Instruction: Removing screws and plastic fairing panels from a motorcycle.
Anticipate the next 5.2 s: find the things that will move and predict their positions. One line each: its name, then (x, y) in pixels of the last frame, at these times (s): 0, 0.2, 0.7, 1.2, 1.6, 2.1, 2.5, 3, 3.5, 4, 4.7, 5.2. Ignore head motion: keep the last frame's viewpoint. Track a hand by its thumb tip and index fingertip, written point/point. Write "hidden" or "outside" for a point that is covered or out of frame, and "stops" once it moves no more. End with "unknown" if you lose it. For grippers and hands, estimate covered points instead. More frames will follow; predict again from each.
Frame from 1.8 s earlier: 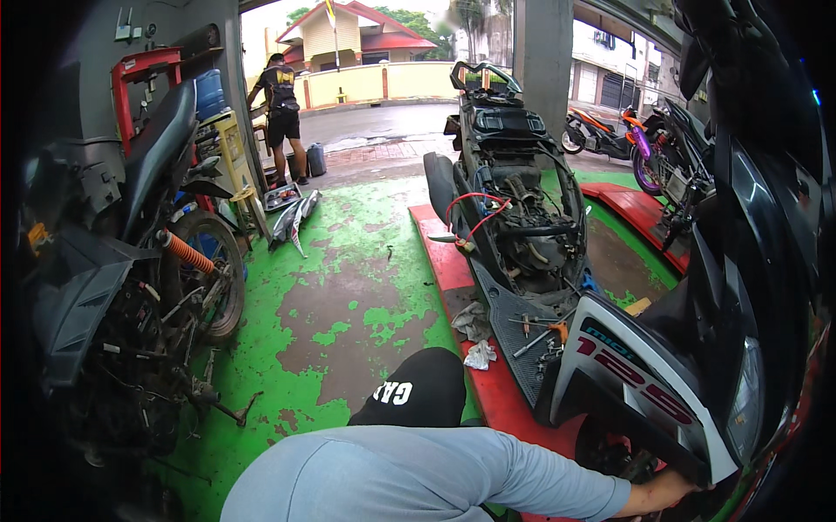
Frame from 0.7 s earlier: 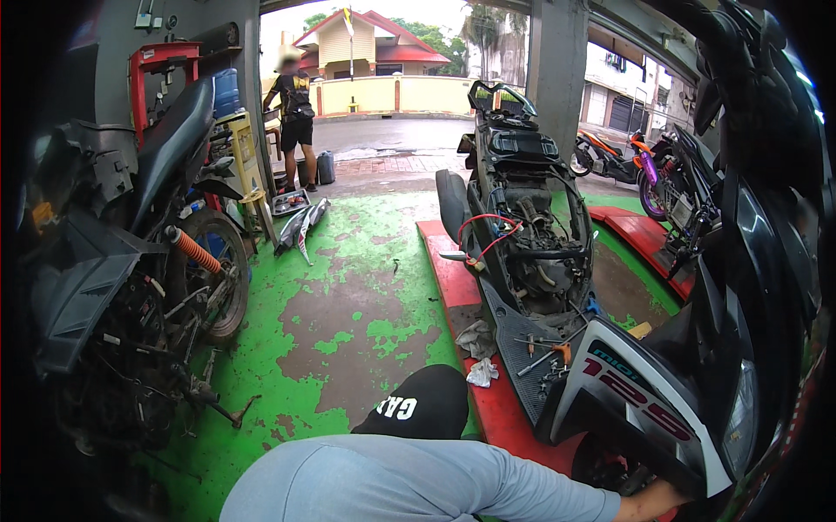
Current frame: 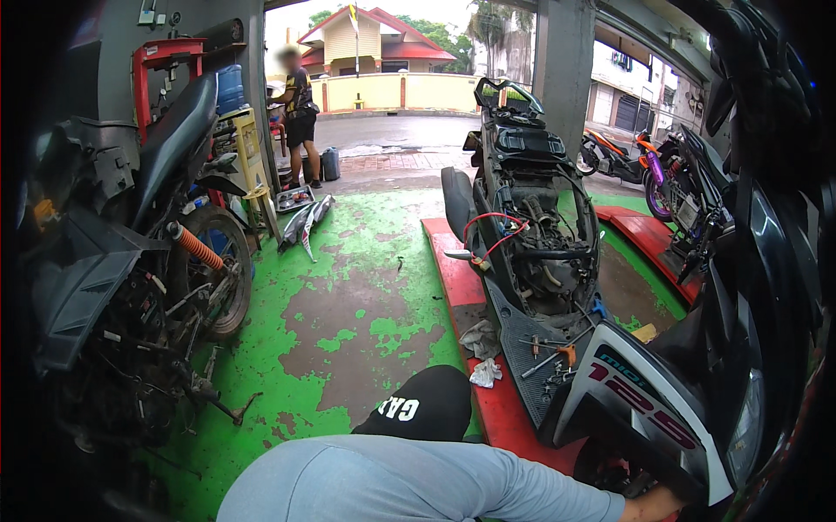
white and black Mio 125 fairing panel: (636, 410) (636, 410) (636, 410) (636, 410) (636, 410) (636, 410) (636, 410) (636, 410) (636, 410) (636, 410) (641, 414) (624, 519)
long black-handled screwdriver: hidden hidden hidden hidden hidden outside outside outside outside outside (622, 483) outside
left hand: (671, 517)/(674, 512) (677, 512)/(681, 507) (675, 517)/(679, 506) (683, 506)/(685, 502) (681, 508)/(679, 508) (686, 505)/(687, 502) (687, 506)/(686, 502) (686, 505)/(684, 505) (671, 513)/(676, 512) (554, 352)/(552, 352) (596, 357)/(596, 319) (588, 335)/(597, 303)
right hand: (640, 517)/(661, 515) (639, 517)/(660, 515) (638, 518)/(660, 516) (639, 520)/(666, 521) outside/(662, 519) (661, 519)/(670, 513) (667, 516)/(671, 515) (664, 517)/(674, 512) outside/(648, 521) outside (660, 447)/(685, 461) outside

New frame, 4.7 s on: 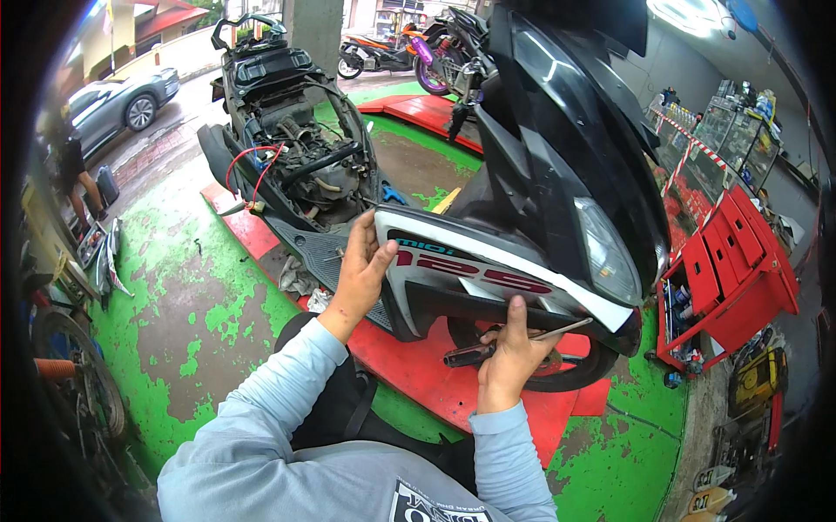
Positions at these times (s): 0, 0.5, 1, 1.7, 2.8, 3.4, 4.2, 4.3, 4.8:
white and black Mio 125 fairing panel: (477, 278) (537, 371) (557, 446) (532, 467) outside (678, 508) (612, 402) (598, 370) (416, 308)
long black-handled screwdriver: (503, 346) (543, 416) hidden hidden hidden outside hidden hidden hidden
left hand: (394, 246)/(379, 208) (370, 229)/(372, 192) (370, 220)/(371, 187) (382, 221)/(366, 188) (387, 259)/(405, 225) (364, 298)/(374, 286) (236, 262)/(235, 251) (204, 281)/(202, 270) (145, 452)/(134, 437)
right hand: (517, 301)/(556, 300) (567, 388)/(581, 380) (619, 450)/(617, 427) (609, 461)/(602, 435) outside (701, 518)/outside (568, 439)/(626, 418) (539, 411)/(591, 391) (386, 354)/(432, 305)

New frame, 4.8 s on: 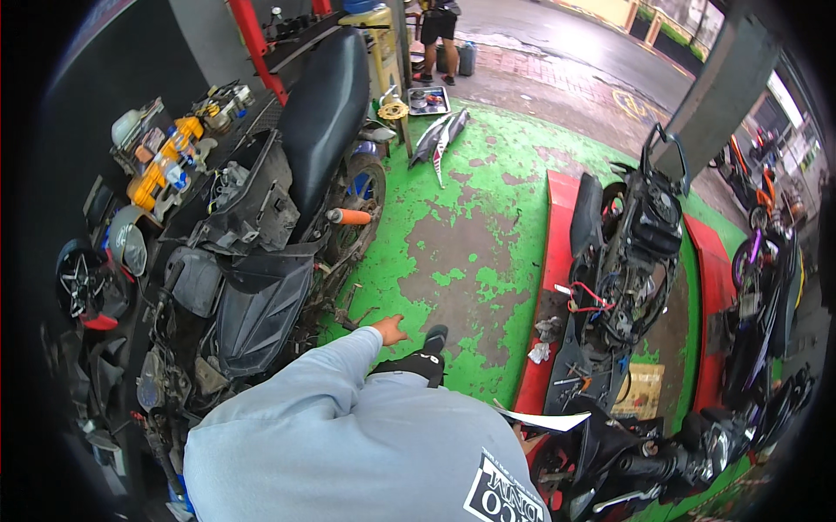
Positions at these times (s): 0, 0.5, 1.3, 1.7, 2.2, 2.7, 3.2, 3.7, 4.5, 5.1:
white and black Mio 125 fairing panel: (542, 423) (565, 296) (578, 155) (547, 83) (515, 69) (490, 44) (485, 20) (470, 22) (454, 14) (469, 2)
long black-handled screwdriver: hidden hidden hidden hidden hidden hidden hidden hidden (517, 17) (505, 37)
left hand: (408, 338)/(402, 317) (401, 271)/(398, 253) (378, 228)/(367, 221) (412, 190)/(399, 187) (419, 129)/(408, 127) (429, 66)/(417, 63) (473, 23)/(459, 14) (468, 15)/(459, 11) (459, 12)/(450, 3) (471, 7)/outside
right hand: (520, 421)/(546, 427) (573, 295)/(581, 283) (608, 149)/(599, 136) (561, 74)/(551, 69) (529, 59)/(518, 57) (507, 32)/(495, 31) (483, 17)/(474, 20) (471, 20)/(462, 21) (514, 12)/(510, 21) (502, 46)/(502, 40)

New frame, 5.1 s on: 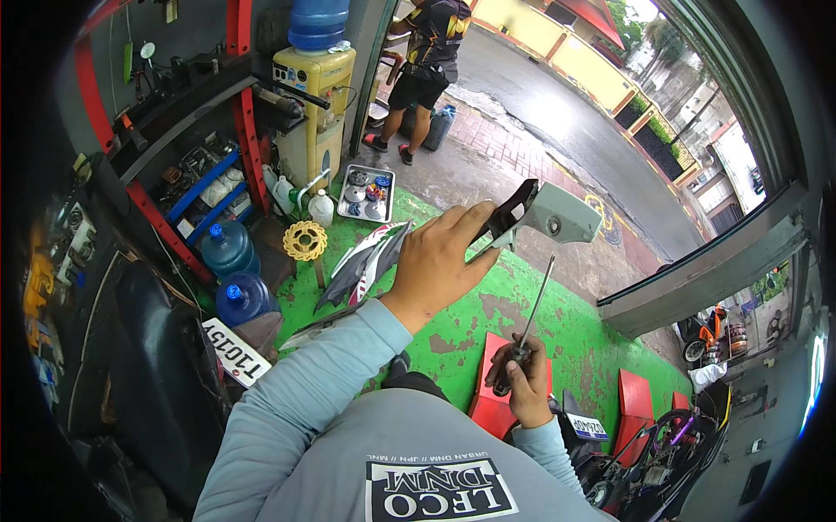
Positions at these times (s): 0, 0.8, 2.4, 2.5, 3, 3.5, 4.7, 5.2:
white and black Mio 125 fairing panel: (496, 232) (550, 264) (601, 332) (594, 331) (586, 324) (588, 328) (537, 340) (511, 345)
long black-handled screwdriver: (524, 335) (547, 350) (600, 410) (603, 411) (594, 398) (591, 395) (534, 395) (509, 396)
left hand: (493, 251)/(490, 205) (545, 278)/(530, 243) (596, 338)/(596, 314) (593, 339)/(586, 318) (588, 334)/(568, 316) (590, 334)/(578, 319) (530, 345)/(533, 310) (502, 351)/(502, 316)
right hand: (507, 364)/(514, 337) (542, 389)/(551, 354) (608, 424)/(597, 402) (614, 420)/(596, 404) (595, 415)/(590, 395) (587, 412)/(595, 400) (529, 411)/(533, 408) (503, 413)/(509, 416)

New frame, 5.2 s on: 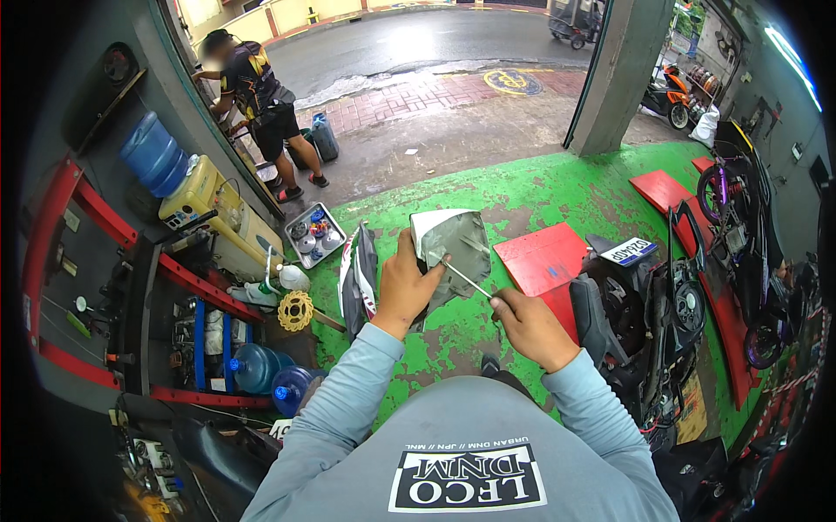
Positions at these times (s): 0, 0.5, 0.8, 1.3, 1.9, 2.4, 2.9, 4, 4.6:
white and black Mio 125 fairing panel: (447, 253) (455, 259) (458, 253) (471, 252) (492, 261) (537, 261) (603, 275) (618, 288) (594, 287)
long black-handled screwdriver: (486, 294) (484, 294) (485, 287) (480, 279) (498, 293) (551, 295) (625, 299) (708, 321) (667, 319)
left hand: (444, 264)/(417, 238) (450, 270)/(424, 243) (458, 266)/(428, 235) (461, 273)/(445, 236) (478, 280)/(471, 269) (518, 282)/(516, 257) (595, 294)/(596, 274) (616, 293)/(605, 266) (597, 287)/(574, 259)
right hand: (493, 312)/(504, 309) (488, 307)/(500, 304) (481, 291)/(494, 285) (470, 279)/(480, 272) (492, 292)/(502, 280) (544, 294)/(555, 288) (613, 296)/(623, 286) (703, 318)/(706, 317) (667, 354)/(667, 334)

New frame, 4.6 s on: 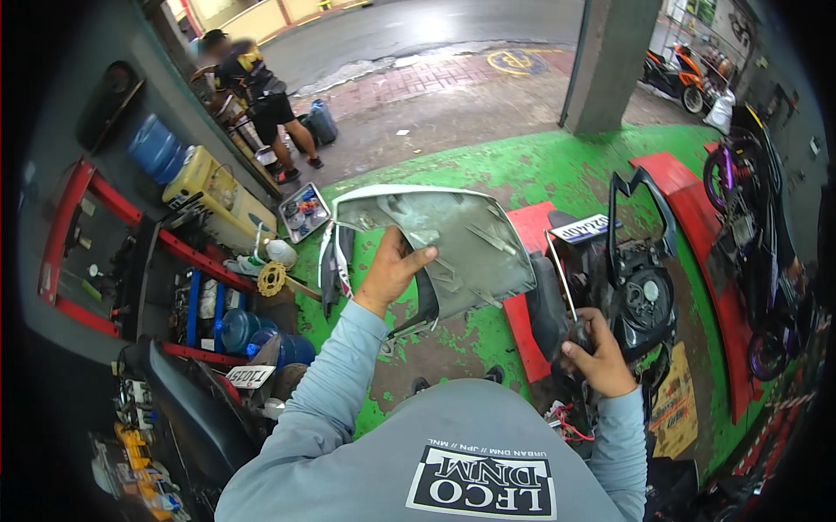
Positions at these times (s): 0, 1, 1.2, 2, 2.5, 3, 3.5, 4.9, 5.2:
white and black Mio 125 fairing panel: (441, 251) (350, 279) (347, 288) (323, 313) (320, 318) (332, 322) (338, 319) (337, 324) (338, 326)
long black-handled screwdriver: (571, 304) (395, 349) (386, 274) (284, 269) (288, 296) (300, 295) (306, 293) (313, 292) (315, 296)
left hand: (433, 249)/(425, 221) (353, 282)/(314, 212) (351, 290)/(315, 217) (348, 309)/(321, 232) (342, 321)/(324, 235) (351, 322)/(339, 247) stops
right hand: (564, 350)/(573, 324) (398, 370)/(397, 322) (378, 332)/(379, 300) (296, 271)/(305, 265) (316, 283)/(320, 284) (337, 283)/(305, 239) (346, 289)/(313, 239) (345, 280)/(312, 247) (346, 280)/(313, 248)

